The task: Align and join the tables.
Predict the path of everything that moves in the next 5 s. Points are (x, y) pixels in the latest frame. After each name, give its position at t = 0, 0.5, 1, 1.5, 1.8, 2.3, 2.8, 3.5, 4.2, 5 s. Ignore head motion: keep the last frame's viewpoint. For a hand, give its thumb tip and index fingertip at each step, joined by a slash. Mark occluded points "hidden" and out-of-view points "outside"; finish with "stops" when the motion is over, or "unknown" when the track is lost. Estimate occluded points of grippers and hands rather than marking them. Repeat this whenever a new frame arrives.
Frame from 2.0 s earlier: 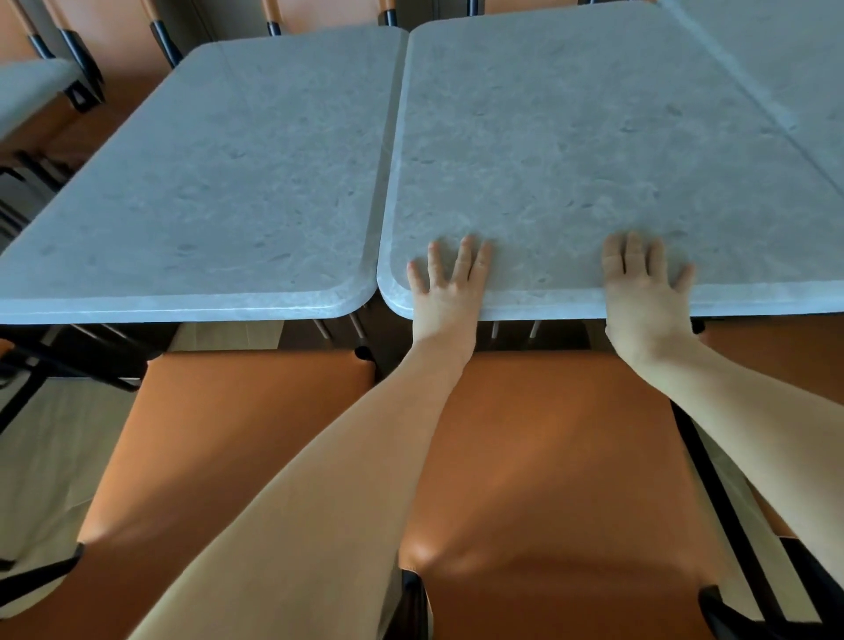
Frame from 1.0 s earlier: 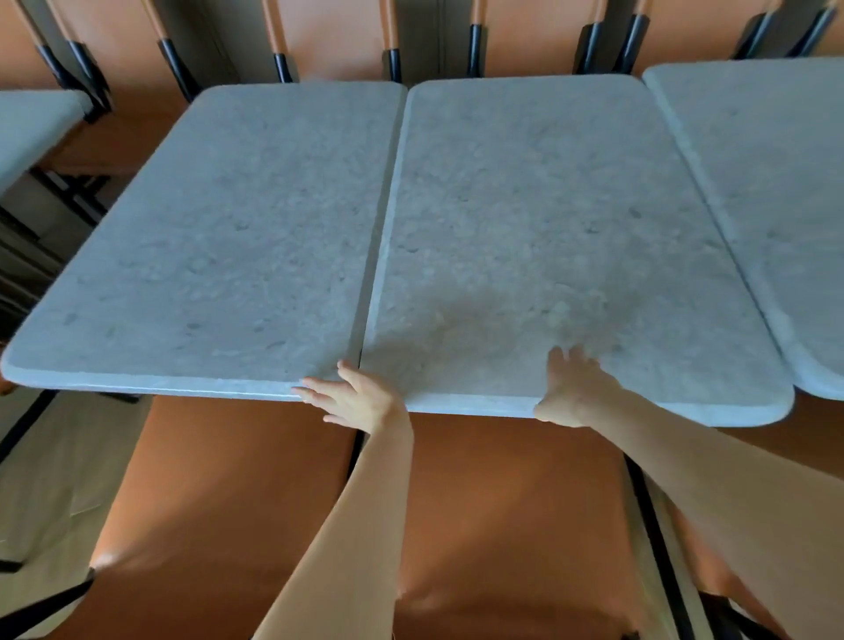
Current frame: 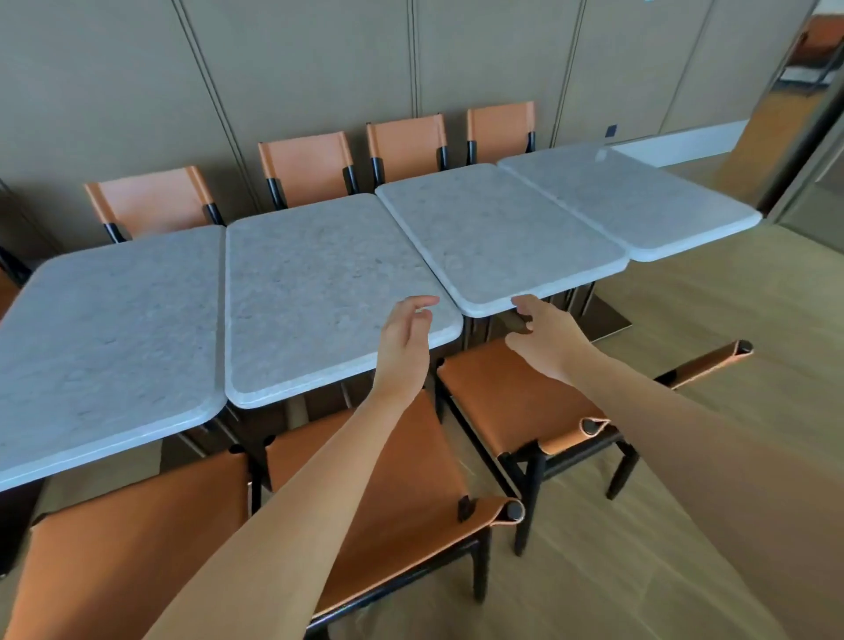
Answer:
left hand: (425, 312)/(441, 302) (626, 302)/(655, 308) (671, 302)/(691, 308) (630, 258)/(645, 264) (598, 262)/(609, 266) (575, 276)/(583, 277) (549, 312)/(532, 298) (505, 311)/(496, 277) (491, 312)/(495, 276) (491, 315)/(493, 278)
right hand: (510, 335)/(516, 295) (714, 340)/(685, 317) (754, 343)/(722, 322) (703, 287)/(682, 272) (649, 268)/(636, 255) (625, 276)/(611, 265) (602, 286)/(581, 272) (583, 304)/(574, 267) (584, 291)/(574, 258) (584, 285)/(573, 258)

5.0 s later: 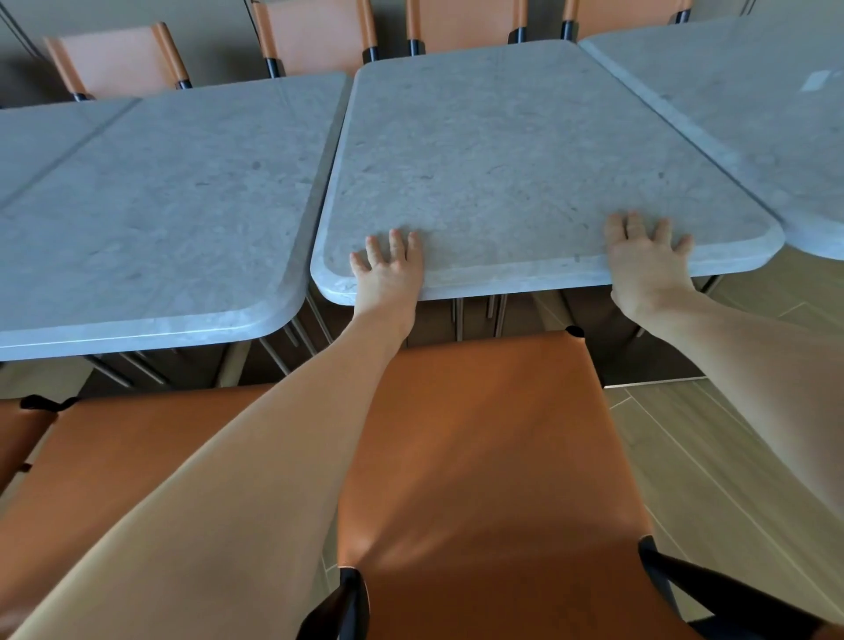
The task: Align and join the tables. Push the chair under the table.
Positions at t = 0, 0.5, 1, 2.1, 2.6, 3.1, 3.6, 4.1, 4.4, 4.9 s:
grey marble-top table: (514, 161) (517, 162) (521, 174) (496, 161) (496, 161) (496, 161) (517, 172) stops
left hand: (386, 305)/(405, 229) (387, 319)/(402, 234) (386, 333)/(401, 247) unknown
right hand: (631, 287)/(624, 217) (636, 293)/(627, 225) (642, 312)/(633, 243) (466, 233)/(462, 220) (421, 244)/(426, 219) (439, 242)/(453, 225) (470, 338)/(500, 255) (478, 329)/(482, 239) (480, 327)/(478, 238) (476, 325)/(478, 232)

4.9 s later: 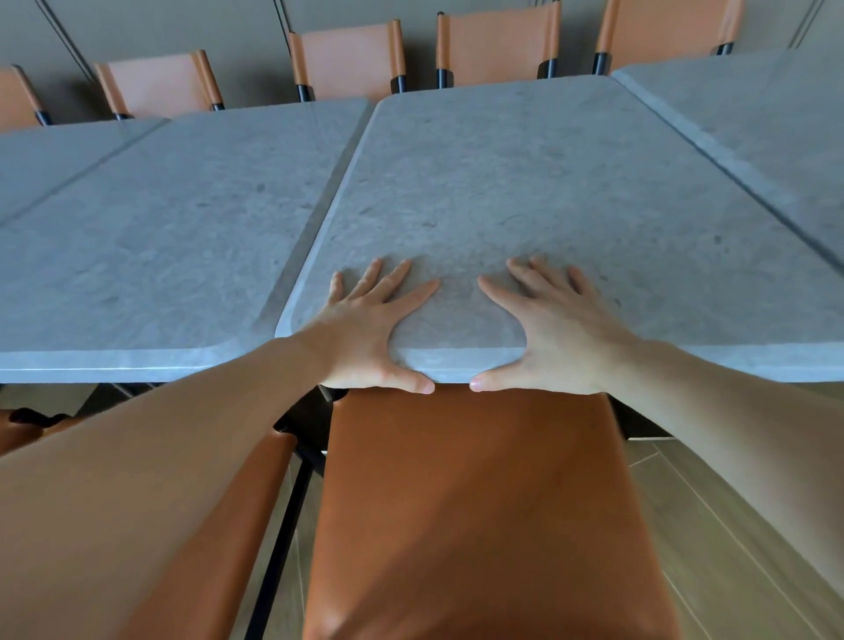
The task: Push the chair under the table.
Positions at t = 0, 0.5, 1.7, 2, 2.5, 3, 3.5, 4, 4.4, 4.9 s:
grey marble-top table: (527, 209) (529, 205) (497, 208) stops
left hand: (433, 388)/(437, 275) (432, 385)/(438, 273) (529, 356)/(524, 318) outside unknown
right hand: (470, 385)/(481, 272) (472, 383)/(484, 274) (679, 367)/(666, 350) outside unknown

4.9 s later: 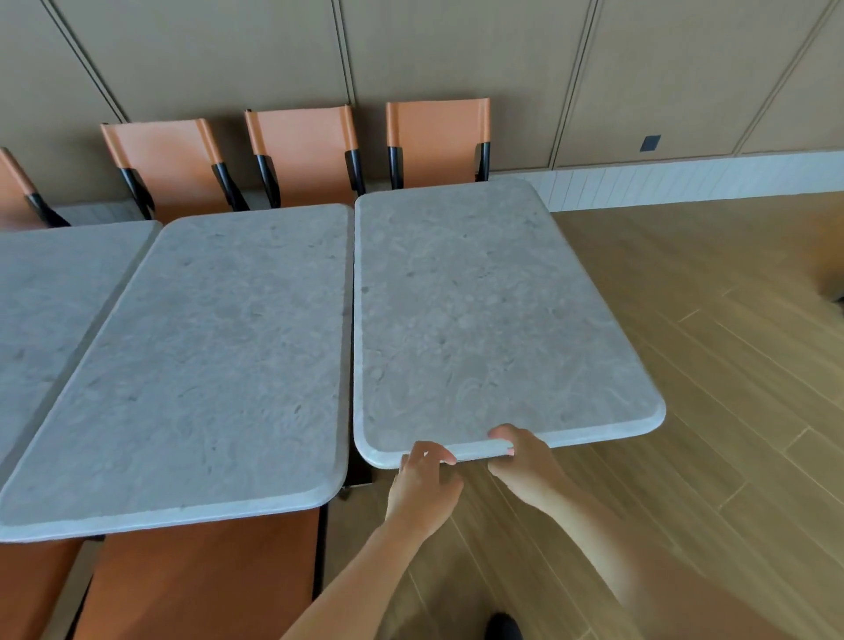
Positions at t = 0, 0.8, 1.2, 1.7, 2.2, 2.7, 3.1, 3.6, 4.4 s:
grey marble-top table: (485, 310) (491, 309) (487, 315) (487, 322) (485, 324) stops
left hand: (451, 476)/(457, 461) (429, 500)/(416, 431) (431, 487)/(414, 438) (424, 481)/(421, 415) (406, 473)/(422, 408) (414, 454)/(430, 404) (417, 454)/(430, 403) stops
right hand: (495, 464)/(489, 436) (535, 491)/(521, 413) (530, 483)/(530, 408) (532, 476)/(534, 409) (538, 469)/(533, 408) (547, 463)/(534, 407) (538, 471)/(535, 409) (548, 463)/(535, 407) (536, 455)/(533, 398)

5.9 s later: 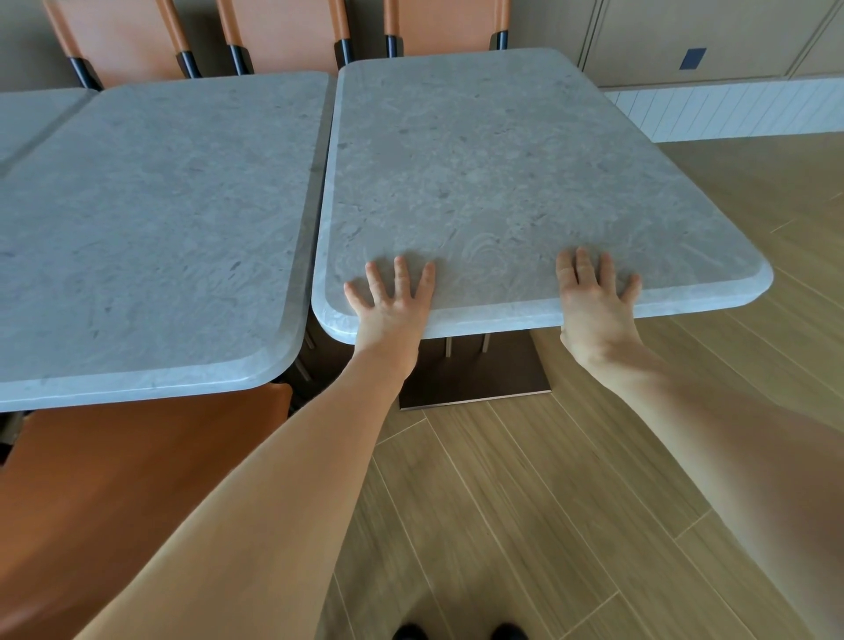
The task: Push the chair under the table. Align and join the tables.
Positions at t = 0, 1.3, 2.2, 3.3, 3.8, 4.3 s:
left hand: (394, 335)/(422, 257) (392, 378)/(418, 294) (349, 266)/(362, 227) unknown
right hand: (582, 327)/(573, 254) (586, 381)/(586, 295) (634, 225)/(591, 205) outside outside (597, 161)/(593, 148)

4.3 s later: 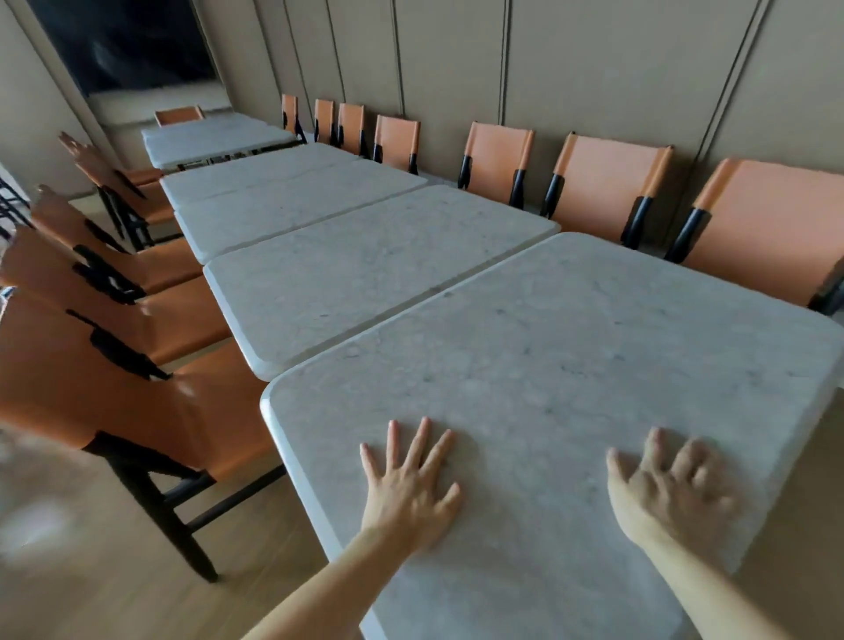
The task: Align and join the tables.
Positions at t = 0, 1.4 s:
right hand: (619, 453)/(663, 443) (614, 473)/(622, 450)

